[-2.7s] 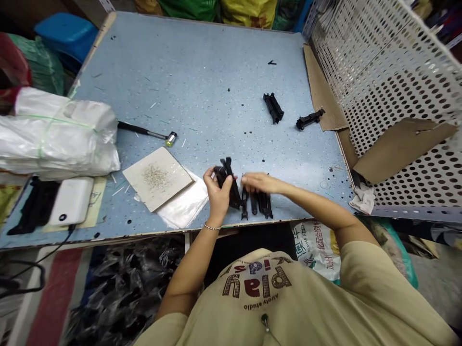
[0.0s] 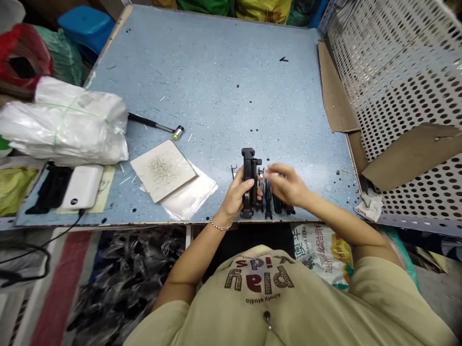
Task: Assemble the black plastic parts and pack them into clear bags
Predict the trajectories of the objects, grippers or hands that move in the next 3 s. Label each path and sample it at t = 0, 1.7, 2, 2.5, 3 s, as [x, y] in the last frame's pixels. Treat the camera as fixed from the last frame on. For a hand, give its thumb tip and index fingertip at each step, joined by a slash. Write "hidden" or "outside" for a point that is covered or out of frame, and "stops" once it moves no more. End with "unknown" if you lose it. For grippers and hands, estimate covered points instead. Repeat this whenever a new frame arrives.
black plastic assembly with side knob: [249, 181] [212, 207] [212, 202] [172, 185] [187, 224]
clear plastic bag: [191, 196] [191, 196] [191, 196] [179, 209] [185, 221]
right hand: [263, 187]/[255, 177] [225, 227]/[227, 218] [226, 214]/[226, 215] [194, 190]/[194, 193] [214, 214]/[208, 231]

